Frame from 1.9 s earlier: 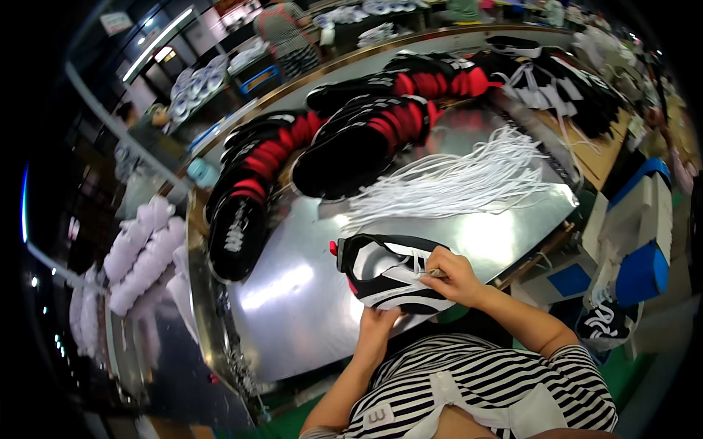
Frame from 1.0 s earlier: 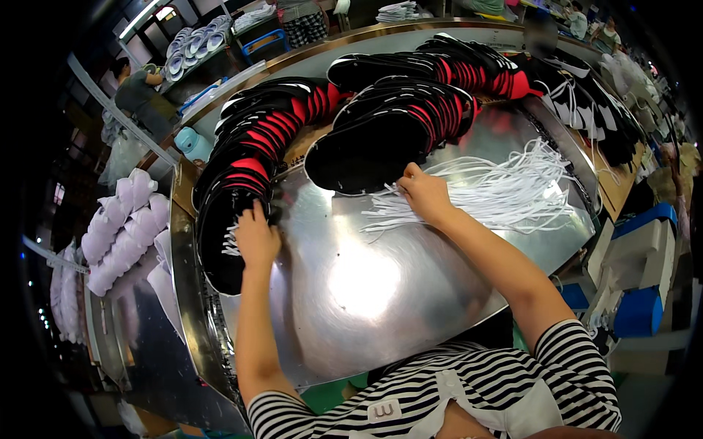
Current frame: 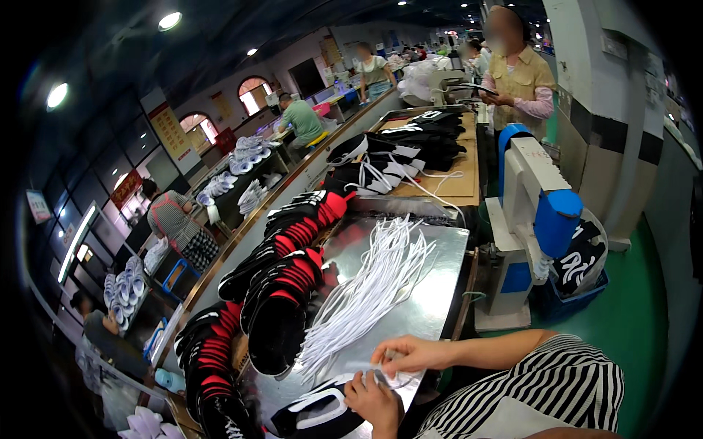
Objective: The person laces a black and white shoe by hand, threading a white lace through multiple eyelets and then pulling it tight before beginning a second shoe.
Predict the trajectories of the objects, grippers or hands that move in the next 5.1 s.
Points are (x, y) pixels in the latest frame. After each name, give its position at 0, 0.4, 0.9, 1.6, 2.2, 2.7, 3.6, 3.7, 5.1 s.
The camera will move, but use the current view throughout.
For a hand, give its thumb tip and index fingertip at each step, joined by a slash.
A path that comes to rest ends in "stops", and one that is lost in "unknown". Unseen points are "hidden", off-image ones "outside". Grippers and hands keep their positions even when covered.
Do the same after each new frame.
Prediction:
black and white shoe upper: (324, 408) (334, 403) (332, 402) (316, 400) (329, 398) (330, 401) (325, 404) (327, 400) (289, 380)
white shoelace: (387, 375) hidden hidden (358, 386) (361, 384) (366, 389) (374, 392) (378, 392) (386, 386)
small metal lacing tool: hidden hidden hidden (360, 376) (370, 379) (373, 374) hidden hidden (461, 369)
left hand: (382, 386)/(370, 375) (325, 416)/(314, 414) (314, 425)/(326, 429) (320, 394)/(337, 385) (341, 390)/(340, 383) (346, 392)/(343, 385) (341, 398)/(348, 393) (341, 398)/(349, 393) (312, 400)/(303, 393)
right hand: (381, 369)/(374, 367) (341, 394)/(340, 395) (338, 400)/(337, 398) (348, 384)/(350, 386) (359, 385)/(359, 382) (363, 382)/(361, 379) (363, 364)/(357, 346) (357, 369)/(351, 350) (457, 384)/(457, 381)

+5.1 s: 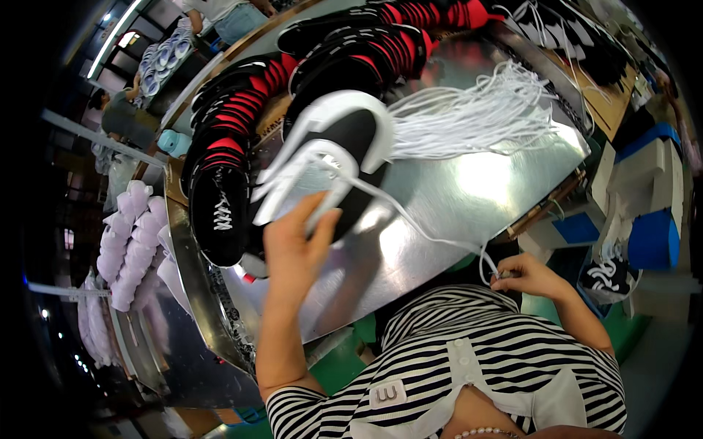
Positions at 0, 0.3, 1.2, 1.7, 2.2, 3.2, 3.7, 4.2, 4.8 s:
black and white shoe upper: (324, 173) (410, 209) (429, 202) (431, 200) (430, 202) (420, 225) (432, 241) (415, 271) (402, 189)
white shoelace: (423, 233) (468, 222) (454, 192) (451, 192) (452, 192) (432, 205) (431, 260) (427, 290) (438, 239)
small metal lacing tool: (505, 274) (462, 216) (440, 222) (431, 223) (424, 224) (410, 227) hidden hidden hidden
left hand: (339, 213)/(333, 197) (395, 237)/(392, 222) (404, 209)/(394, 211) (407, 212)/(395, 213) (405, 213)/(393, 214) (397, 237)/(397, 226) (410, 255)/(415, 246) (417, 287)/(420, 282) (375, 239)/(385, 227)
right hand: (492, 287)/(493, 283) (448, 229)/(442, 228) (433, 221)/(436, 217) (424, 225)/(428, 224) (427, 225)/(432, 228) (411, 236)/(420, 232) (430, 261)/(428, 238) (440, 274)/(434, 255) (522, 215)/(525, 186)

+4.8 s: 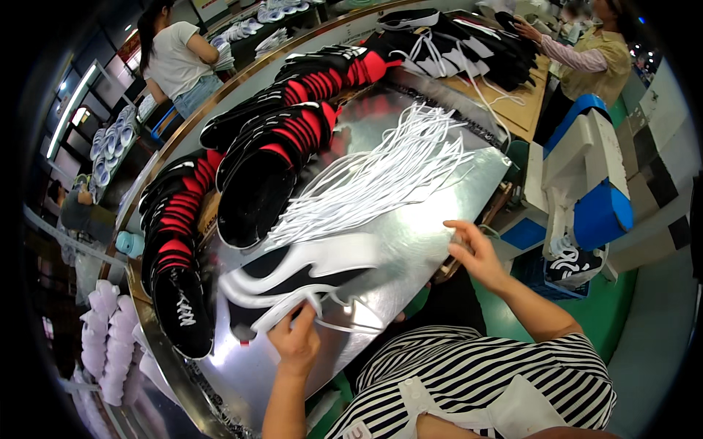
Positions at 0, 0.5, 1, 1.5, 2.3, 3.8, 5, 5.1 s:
black and white shoe upper: (299, 283) (382, 269) outside (389, 16) (333, 40) hidden hidden hidden
black and white shoe upper: (256, 200) (256, 200) (256, 200) (256, 200) (247, 329) (315, 305) (313, 305) (322, 312)
white shoelace: (343, 313) (413, 305) (390, 21) (412, 43) (345, 67) hidden hidden hidden
white shoelace: hidden hidden hidden hidden hidden (351, 299) (364, 303) (372, 312)
left hand: (313, 315)/(318, 303) (365, 298)/(378, 286) (328, 281)/(330, 270) (300, 286)/(298, 275) (280, 333)/(266, 328) (310, 287)/(335, 288) (343, 291)/(344, 282) (352, 295)/(348, 282)
right hand: (444, 256)/(441, 229) (416, 259)/(407, 233) outside (424, 22)/(425, 20) (326, 195)/(326, 192) (331, 280)/(332, 281) (355, 284)/(356, 276) (354, 286)/(357, 276)

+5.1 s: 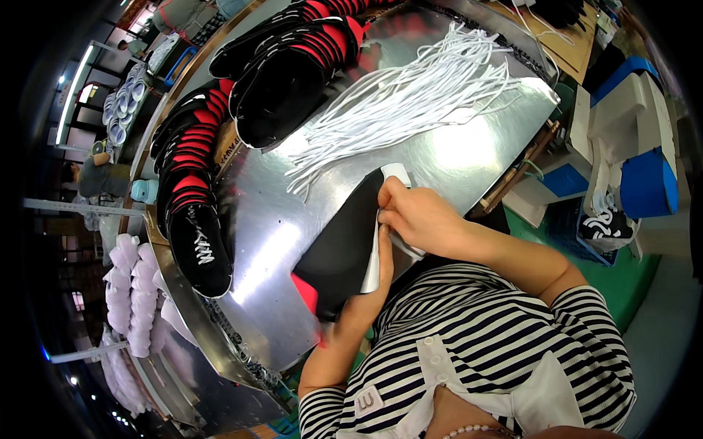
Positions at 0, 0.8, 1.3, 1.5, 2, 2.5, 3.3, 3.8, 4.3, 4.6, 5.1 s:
black and white shoe upper: (346, 241) (337, 224) (264, 184) (344, 215) (351, 224) (352, 223) (369, 216) (342, 218) (345, 211) (351, 213) (361, 216)
white shoelace: (402, 244) (382, 229) (347, 211) (415, 223) (379, 201) (382, 198) (380, 203) (362, 212) (392, 240) (399, 236) (404, 229)
small metal lacing tool: (390, 201) (409, 149) (463, 264) (468, 231) (394, 172) (379, 161) hidden hidden (427, 168) (434, 171) (440, 170)
left hand: (380, 223)/(377, 208) (353, 246)/(342, 229) (274, 220)/(269, 212) (343, 235)/(337, 226) (360, 221)/(359, 210) (378, 212)/(363, 222) (381, 227)/(377, 218) (362, 246)/(368, 235) (362, 237)/(367, 227) (388, 226)/(393, 231) (383, 222)/(384, 224)
right hand: (383, 213)/(387, 201) (384, 168)/(390, 155) (457, 273)/(458, 266) (451, 245)/(450, 239) (377, 192)/(370, 189) (367, 169)/(367, 153) (397, 223)/(400, 213) (443, 193)/(439, 185) (402, 187)/(410, 157) (408, 186)/(417, 158) (418, 180)/(426, 160)

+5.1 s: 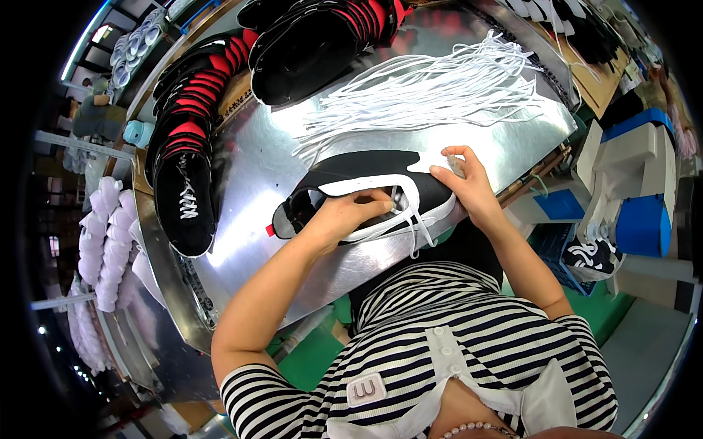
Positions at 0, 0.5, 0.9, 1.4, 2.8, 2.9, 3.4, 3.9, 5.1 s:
white shoelace: (409, 217) (338, 202) (334, 195) (388, 181) (395, 214) (394, 226) (398, 214) (394, 207) (396, 201)
small metal lacing tool: (455, 166) (464, 167) (448, 165) (410, 175) hidden hidden (381, 163) (390, 151) (407, 217)
left hand: (389, 206)/(389, 209) (244, 195)/(242, 194) (266, 226)/(266, 220) (380, 176)/(378, 167) (384, 196)/(382, 201) (383, 198)/(385, 206) (384, 195)/(378, 193) (323, 242)/(319, 236) (384, 214)/(369, 210)
right hand: (431, 171)/(441, 153) (443, 177)/(441, 157) (432, 174)/(440, 152) (393, 184)/(391, 178) (398, 189)/(402, 175) (396, 196)/(394, 177) (391, 171)/(391, 159) (390, 156)/(395, 145) (410, 222)/(414, 207)

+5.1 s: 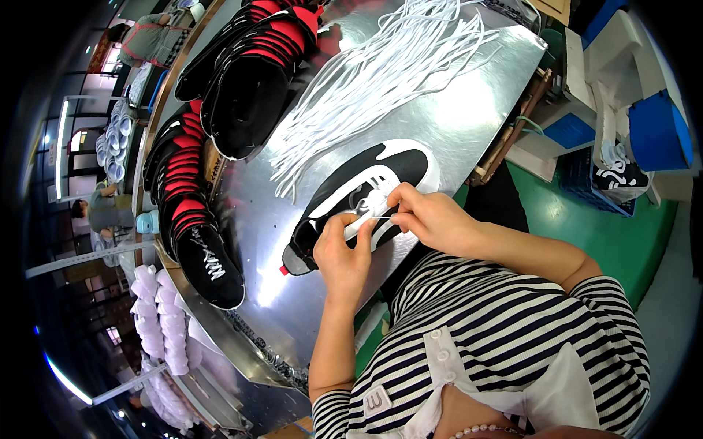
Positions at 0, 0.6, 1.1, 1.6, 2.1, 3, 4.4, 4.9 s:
black and white shoe upper: (357, 203) (355, 214) (352, 221) (351, 230) (351, 224) (353, 207) (329, 186) (318, 182)
white shoelace: (377, 205) (381, 214) (377, 231) (376, 221) (373, 222) (378, 200) (370, 183) (368, 190)
small metal lacing tool: (393, 216) (407, 204) (377, 216) (371, 189) (380, 205) (393, 175) (411, 201) (443, 253)
left hand: (370, 221)/(355, 223) (377, 236)/(365, 237) (379, 244)/(370, 243) (364, 225)/(332, 206) (362, 222)/(337, 218) (344, 212)/(323, 196) (362, 210)/(352, 199) (346, 205)/(335, 194)
right hand: (398, 220)/(397, 204) (400, 216)/(398, 201) (372, 231)/(362, 218) (360, 210)/(357, 206) (376, 214)/(377, 201) (388, 183)/(388, 170) (390, 225)/(391, 221) (427, 269)/(422, 263)

